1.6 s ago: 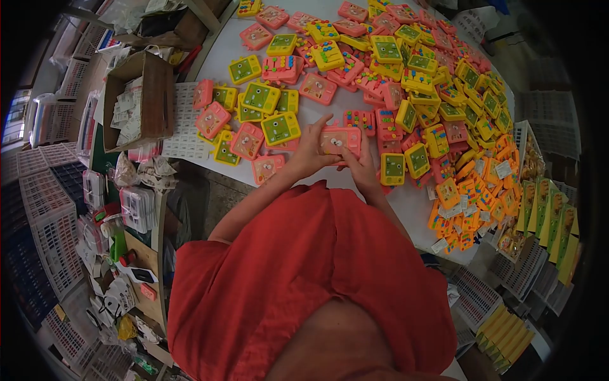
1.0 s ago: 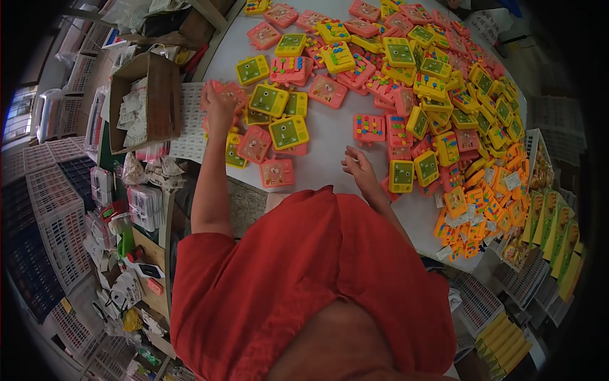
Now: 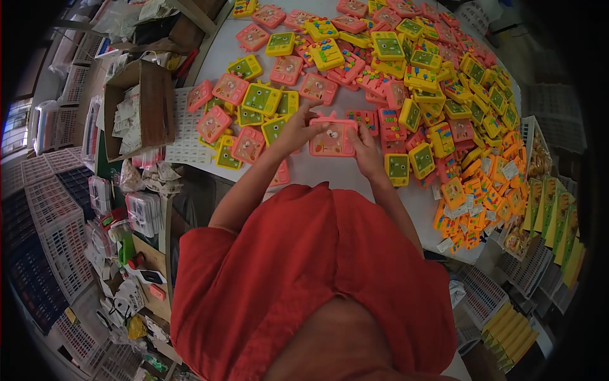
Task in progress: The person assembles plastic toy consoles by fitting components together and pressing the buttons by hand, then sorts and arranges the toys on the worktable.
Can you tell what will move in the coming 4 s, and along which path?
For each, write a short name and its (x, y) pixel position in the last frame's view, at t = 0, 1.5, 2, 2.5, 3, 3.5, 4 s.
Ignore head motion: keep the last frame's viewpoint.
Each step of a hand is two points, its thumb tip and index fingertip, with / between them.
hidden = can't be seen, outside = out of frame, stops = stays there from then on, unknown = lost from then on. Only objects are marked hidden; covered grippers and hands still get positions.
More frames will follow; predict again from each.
pink toy console: (333, 137) (345, 153) (343, 150) (339, 148) (334, 152) (338, 147) (339, 146)
left hand: (331, 134)/(326, 107) (341, 160)/(341, 138) (342, 157)/(336, 133) (337, 152)/(329, 120) (335, 156)/(320, 122) (323, 161)/(331, 145) (324, 162)/(333, 144)
right hand: (350, 130)/(345, 121) (345, 161)/(354, 145) (343, 160)/(351, 143) (342, 158)/(358, 125) (349, 156)/(359, 129) (351, 157)/(348, 152) (351, 154)/(347, 153)

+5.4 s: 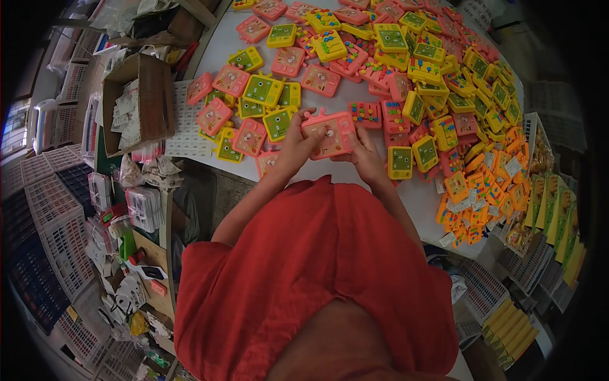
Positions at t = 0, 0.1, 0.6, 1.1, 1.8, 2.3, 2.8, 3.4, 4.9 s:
pink toy console: (329, 135) (330, 133) (236, 96) (216, 91) stops
pink toy console: (321, 81) (321, 81) (321, 81) (326, 81) (352, 143) (355, 148) stops
left hand: (326, 132)/(316, 114) (327, 130)/(316, 112) (237, 95)/(216, 85) (331, 87)/(314, 58) (350, 158)/(332, 115) (355, 164)/(337, 119) (357, 165)/(341, 121) (347, 151)/(343, 124) (347, 154)/(343, 123)
right hand: (352, 131)/(342, 123) (351, 131)/(343, 122) (350, 141)/(346, 138) (355, 136)/(351, 133) (367, 137)/(363, 132) (372, 143)/(367, 137) stops

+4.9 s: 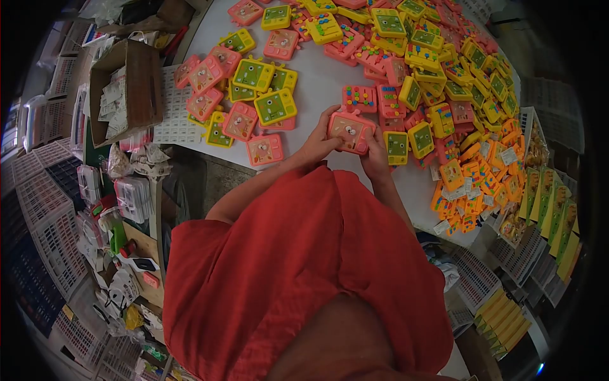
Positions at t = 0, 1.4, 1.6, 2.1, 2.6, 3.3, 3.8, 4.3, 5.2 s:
pink toy console: (351, 132) (345, 139) (344, 140) (344, 141) (342, 147) (343, 157) (345, 157) (345, 154) (339, 153)
left hand: (342, 138)/(339, 106) (340, 129)/(340, 122) (340, 130)/(338, 124) (341, 130)/(336, 124) (340, 136)/(337, 130) (341, 154)/(336, 146) (338, 149)/(337, 141) stops
right hand: (372, 128)/(365, 121) (350, 137)/(356, 130) (349, 138)/(356, 131) (348, 139)/(356, 131) (347, 143)/(353, 135) (341, 160)/(348, 152) (348, 159)/(351, 151) (350, 151)/(354, 144) (348, 153)/(347, 142)

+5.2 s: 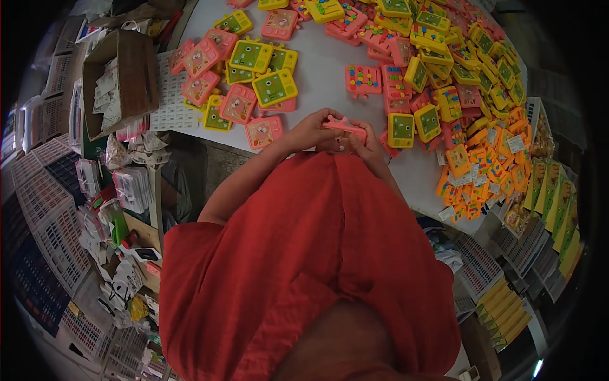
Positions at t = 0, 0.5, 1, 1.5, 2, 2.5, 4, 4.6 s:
pink toy console: (343, 134) (346, 135) (348, 133) (368, 154) (412, 203) (424, 203) (429, 212) (365, 164)
left hand: (342, 133)/(343, 121) (338, 134)/(346, 117) (337, 141)/(347, 112) (367, 144)/(365, 138) (423, 203)/(419, 196) (434, 199)/(428, 193) (434, 209)/(432, 198) (367, 171)/(364, 147)
right hand: (352, 135)/(351, 123) (350, 135)/(354, 126) (353, 140)/(357, 125) (382, 153)/(383, 142) (415, 214)/(413, 209) (413, 223)/(412, 222) (435, 251)/(439, 245) (429, 179)/(417, 169)

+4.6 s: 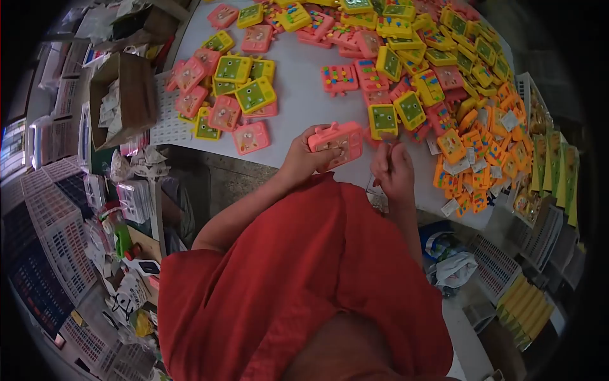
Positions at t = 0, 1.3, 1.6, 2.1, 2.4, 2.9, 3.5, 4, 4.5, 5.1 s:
pink toy console: (336, 146) (324, 127) (325, 127) (331, 136) (329, 135) (330, 141) (351, 128) (344, 131) (320, 145) (294, 132)
pink toy console: hidden hidden hidden hidden hidden hidden (292, 8) (286, 123) (188, 214) (137, 230)
left hand: (337, 152)/(334, 131) (324, 142)/(316, 116) (325, 143)/(318, 116) (314, 116)/(321, 112) (305, 109)/(313, 115) (321, 116)/(324, 122) (283, 6)/(283, 9) (270, 127)/(273, 121) (189, 227)/(189, 221) (233, 148)/(233, 132)
right hand: (401, 147)/(386, 138) (327, 140)/(333, 143) (328, 140)/(335, 143) (347, 129)/(350, 128) (341, 129)/(344, 124) (334, 139)/(338, 131) (364, 128)/(367, 126) (361, 122)/(363, 123) (326, 130)/(327, 134) (305, 117)/(308, 121)

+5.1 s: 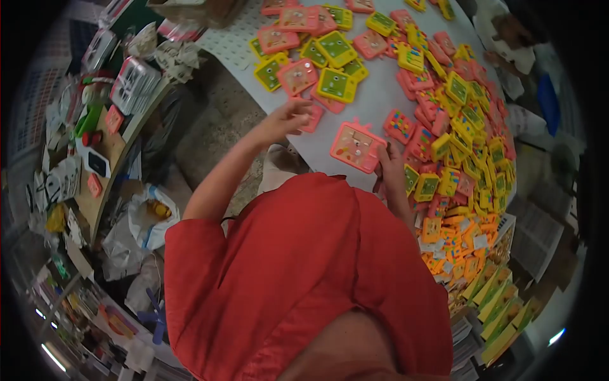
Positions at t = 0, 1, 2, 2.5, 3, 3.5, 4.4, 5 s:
pink toy console: (358, 147) (383, 153) (336, 27) outside stops
yellow toy console with green face: (381, 24) (381, 24) (381, 24) (382, 23) (393, 82) (392, 134) (394, 146) (396, 150)
left hand: (308, 119)/(309, 104) (394, 152)/(395, 124) (347, 28)/(352, 10) (388, 35)/(373, 16) (385, 85)/(378, 69) (383, 141)/(401, 108) (389, 153)/(397, 119) (387, 158)/(392, 122)
right hand: (381, 146)/(379, 150) (389, 162)/(394, 154) (364, 166)/(361, 161) (369, 162)/(371, 156) (398, 115)/(395, 109) (397, 141)/(405, 127) (401, 154)/(404, 146) (408, 148)/(412, 143)

